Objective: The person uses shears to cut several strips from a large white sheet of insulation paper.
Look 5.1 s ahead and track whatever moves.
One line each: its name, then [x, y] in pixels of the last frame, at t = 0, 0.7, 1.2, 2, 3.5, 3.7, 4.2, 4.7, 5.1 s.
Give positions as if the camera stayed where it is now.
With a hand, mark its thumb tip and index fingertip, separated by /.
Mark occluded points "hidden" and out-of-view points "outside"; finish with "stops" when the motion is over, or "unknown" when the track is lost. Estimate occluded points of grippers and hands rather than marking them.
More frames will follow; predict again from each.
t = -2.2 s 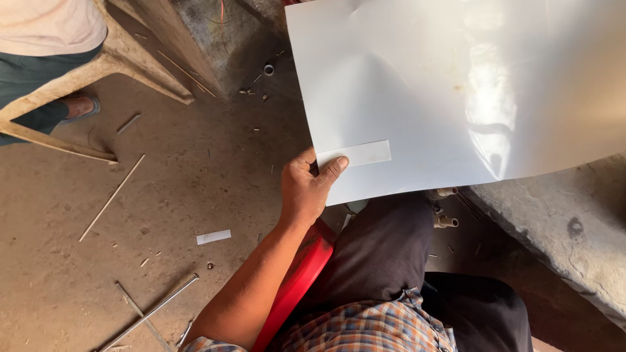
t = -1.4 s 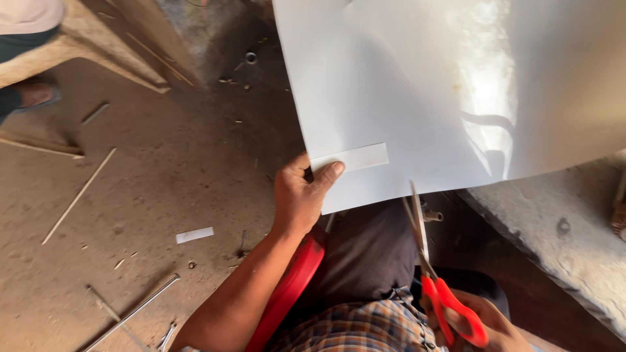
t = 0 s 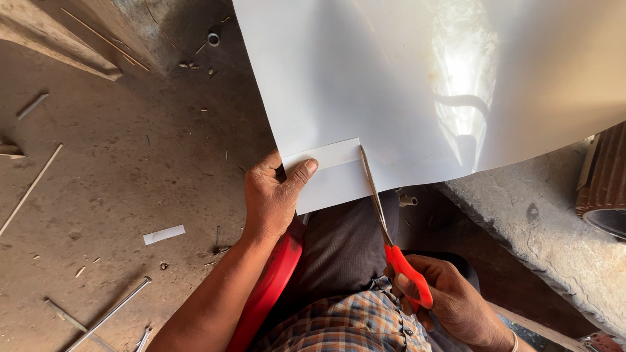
large white insulation sheet: [425, 83] [423, 79] [413, 80] [405, 80] [418, 86] [417, 84] [418, 83] [417, 88] [413, 90]
red-handled shears: [389, 244] [387, 226] [388, 223] [389, 226] [390, 225] [394, 225] [394, 223] [390, 218] [388, 215]
small white template strip: [322, 156] [323, 160] [321, 160] [319, 162] [307, 123] [309, 125] [307, 125] stops
left hand: [312, 162]/[311, 157] [314, 167]/[312, 163] [312, 167]/[310, 161] [309, 169]/[308, 163] [297, 129]/[290, 121] [300, 128]/[292, 118] [299, 129]/[290, 118] [297, 132]/[291, 124] [295, 134]/[289, 125]
right hand: [399, 275]/[389, 274] [402, 256]/[385, 259] [402, 253]/[387, 259] [398, 257]/[386, 262] [399, 254]/[388, 262] [400, 252]/[391, 260] [401, 250]/[392, 259] [402, 242]/[389, 256] [399, 238]/[387, 252]

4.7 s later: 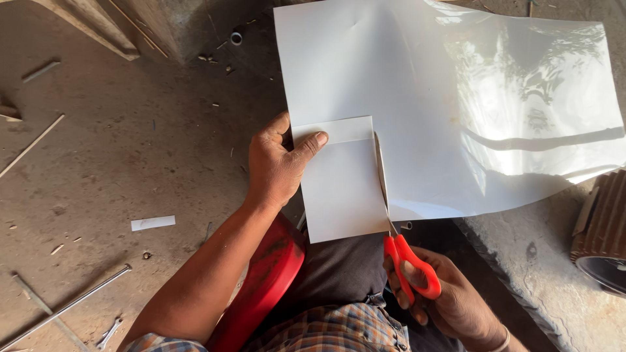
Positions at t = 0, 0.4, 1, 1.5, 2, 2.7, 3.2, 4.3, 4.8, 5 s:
large white insulation sheet: [448, 117] [444, 118] [441, 121] [437, 121] [438, 121] [440, 124] [443, 126] [439, 133] [440, 136] [445, 137]
red-handled shears: [394, 233] [394, 230] [393, 218] [388, 218] [390, 218] [388, 222] [392, 212] stops
small white template strip: [334, 132] [332, 133] [331, 140] [327, 141] [327, 143] [328, 145] [331, 151] [329, 161] stops
left hand: [325, 135]/[319, 126] [324, 136]/[317, 126] [322, 143]/[317, 131] [319, 144]/[313, 135] [319, 146]/[313, 135] [319, 148]/[314, 139] [322, 155]/[317, 144] [321, 165]/[318, 151] stops
right hand: [405, 258]/[386, 269] [404, 253]/[386, 266] [407, 242]/[386, 259] [403, 242]/[384, 259] [403, 243]/[387, 260] [398, 251]/[382, 259] [409, 238]/[385, 254] [402, 231]/[377, 239] [400, 233]/[379, 235] [397, 239]/[380, 234]

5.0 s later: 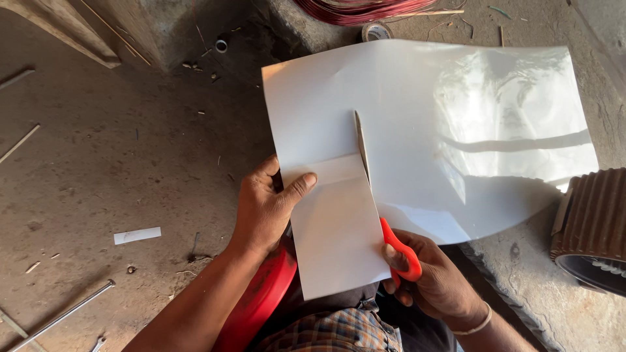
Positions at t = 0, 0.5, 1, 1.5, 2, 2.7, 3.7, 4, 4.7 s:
large white insulation sheet: [430, 147] [440, 154] [442, 153] [436, 155] [426, 153] [425, 156] [428, 158] [434, 161] [431, 165]
red-handled shears: [380, 215] [380, 222] [381, 221] [379, 216] [374, 216] [372, 207] [374, 199] [375, 189] [370, 184]
small white template strip: [324, 172] [317, 118] [317, 117] [316, 121] [307, 121] [307, 125] [308, 131] [312, 140] [311, 142]
left hand: [313, 176]/[311, 163] [309, 122]/[301, 115] [309, 122]/[301, 112] [307, 124]/[299, 117] [298, 123]/[291, 118] [298, 128]/[292, 123] [300, 135]/[292, 131] [305, 143]/[297, 138] [301, 145]/[295, 135]
right hand: [387, 245]/[369, 239] [389, 250]/[369, 248] [390, 247]/[372, 251] [392, 244]/[366, 250] [385, 242]/[362, 244] [384, 234]/[361, 241] [387, 223]/[369, 236] [393, 216]/[364, 224] [387, 210]/[360, 222]

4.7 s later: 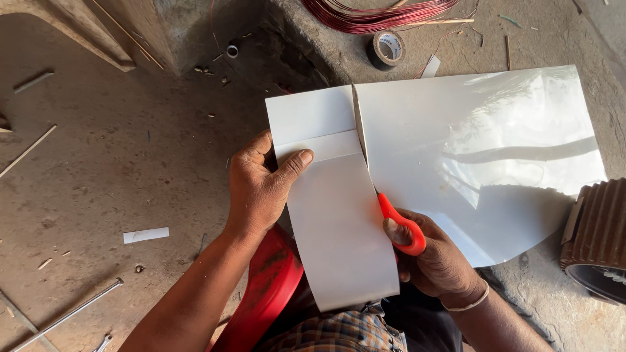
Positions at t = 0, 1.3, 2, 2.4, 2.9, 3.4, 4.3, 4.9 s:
large white insulation sheet: [438, 172] [448, 176] [450, 176] [451, 174] [455, 175] [471, 175] [511, 178] outside
red-handled shears: [378, 191] [380, 194] [379, 194] [380, 194] [381, 197] [382, 181] [483, 251] [469, 322]
small white template strip: [318, 150] [316, 108] [318, 108] [316, 109] [317, 110] [315, 109] [398, 167] hidden
wide white insulation strip: hidden hidden hidden hidden hidden hidden [378, 233] outside
left hand: [308, 153]/[303, 143] [306, 114]/[294, 97] [307, 115]/[293, 93] [307, 114]/[295, 97] [304, 113]/[293, 93] [304, 113]/[294, 94] [385, 164]/[380, 145] outside
right hand: [394, 217]/[367, 229] [396, 221]/[377, 234] [397, 221]/[375, 235] [397, 222]/[371, 231] [392, 225]/[369, 231] [388, 211]/[368, 220] [469, 285]/[446, 265] [439, 326]/[422, 308]

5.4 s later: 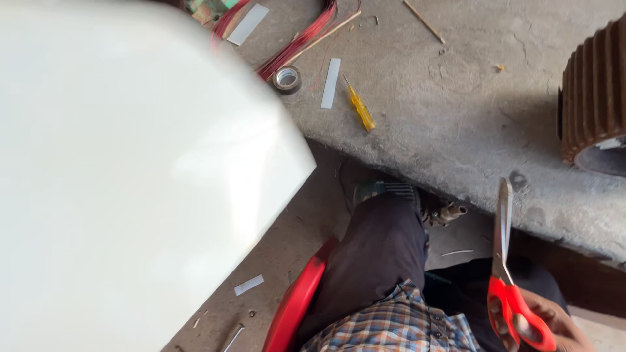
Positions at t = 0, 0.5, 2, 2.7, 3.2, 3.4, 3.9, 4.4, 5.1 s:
large white insulation sheet: [132, 171] [229, 187] [301, 149] stops
red-handled shears: [502, 274] [494, 286] [569, 177] stops
small white template strip: hidden hidden [371, 129] [360, 149] [304, 176] [304, 182] [355, 172] [359, 171] [363, 176]
wide white insulation strip: [276, 215] [255, 256] [450, 137] [442, 124] [415, 145] [422, 147] [434, 143] stops
left hand: [30, 224]/outside [178, 227]/[169, 226] [361, 136]/[351, 125] [354, 160]/[344, 148] [306, 187]/[310, 187] [313, 188]/[317, 187] [358, 183]/[356, 177] [351, 165]/[352, 161] [357, 170]/[357, 168]
right hand: [512, 320]/[494, 305] [505, 328]/[490, 314] [600, 198]/[595, 173] [437, 222]/[431, 202] [383, 181]/[373, 188] [389, 181]/[379, 185] [394, 190]/[387, 190] [373, 194]/[372, 191] [385, 211]/[385, 208]

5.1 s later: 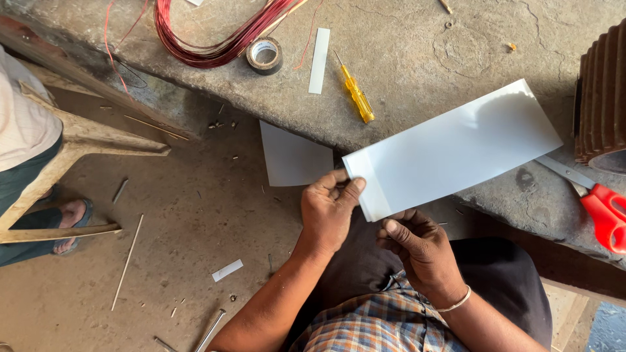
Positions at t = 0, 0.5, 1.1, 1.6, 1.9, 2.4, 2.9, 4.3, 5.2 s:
red-handled shears: [589, 190] [589, 190] [589, 190] [589, 190] [600, 194] [547, 303] [427, 275] [401, 262] [393, 250]
small white template strip: [367, 185] [412, 212] [372, 191] [363, 183] [364, 182] [358, 179] [360, 179] [360, 180] [364, 183]
wide white insulation strip: [453, 150] [451, 146] [452, 147] [445, 144] [445, 142] [438, 140] [439, 143] [439, 145] [438, 152]
left hand: [361, 181]/[359, 177] [363, 185]/[363, 176] [366, 186]/[367, 178] [358, 178]/[355, 167] [359, 177]/[355, 165] [353, 173]/[349, 162] [355, 174]/[350, 163] [356, 174]/[353, 165] [360, 177]/[356, 166]
right hand: [392, 225]/[390, 219] [440, 233]/[447, 227] [410, 228]/[401, 215] [601, 227]/[623, 211] [586, 230]/[611, 211] [532, 305]/[555, 292] [463, 314]/[444, 303] [423, 295]/[416, 288] [418, 282]/[408, 276]

